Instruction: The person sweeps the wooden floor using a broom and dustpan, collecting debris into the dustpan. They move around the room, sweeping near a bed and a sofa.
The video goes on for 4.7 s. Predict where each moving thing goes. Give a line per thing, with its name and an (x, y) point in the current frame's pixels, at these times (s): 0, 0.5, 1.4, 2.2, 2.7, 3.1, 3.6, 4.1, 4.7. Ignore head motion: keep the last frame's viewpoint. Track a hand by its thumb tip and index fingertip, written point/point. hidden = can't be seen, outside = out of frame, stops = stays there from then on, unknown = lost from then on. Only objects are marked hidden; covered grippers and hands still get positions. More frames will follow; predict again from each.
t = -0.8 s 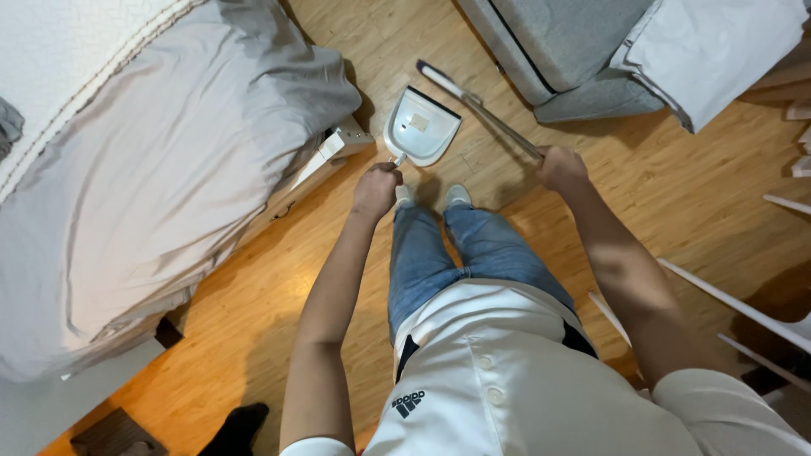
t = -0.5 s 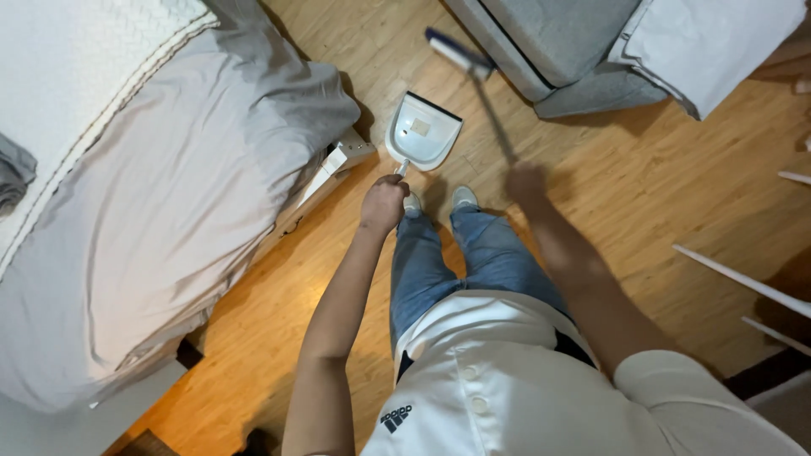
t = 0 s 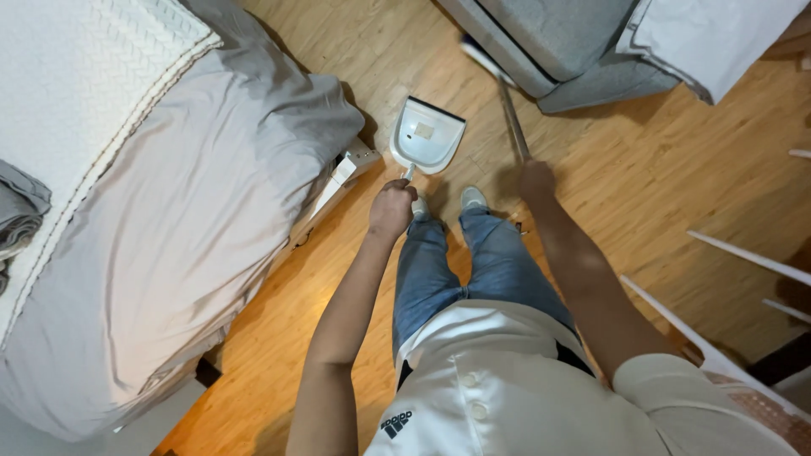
white long-handled dustpan: (426, 137) (433, 144) (434, 155) (427, 160) (415, 189) (397, 216) (389, 227) (385, 237) (446, 246)
blue and white broom with metal handle: (504, 91) (512, 126) (495, 121) (472, 149) (448, 148) (438, 168) (433, 198) (426, 218) (535, 236)
small dark red wrapper: hidden (476, 114) (431, 144) (422, 150) (410, 181) (391, 209) (383, 220) (381, 226) (445, 239)
left hand: (406, 198)/(414, 199) (408, 205)/(413, 206) (417, 211)/(420, 210) (413, 221)/(418, 221) (402, 263)/(408, 258) (395, 286)/(398, 284) (392, 292)/(393, 290) (389, 309)/(383, 281) (415, 310)/(426, 290)
right hand: (526, 172)/(526, 166) (534, 194)/(534, 185) (541, 186)/(546, 172) (520, 191)/(525, 188) (504, 178)/(507, 181) (499, 186)/(501, 184) (498, 214)/(495, 206) (485, 255)/(486, 243) (587, 299)/(582, 285)

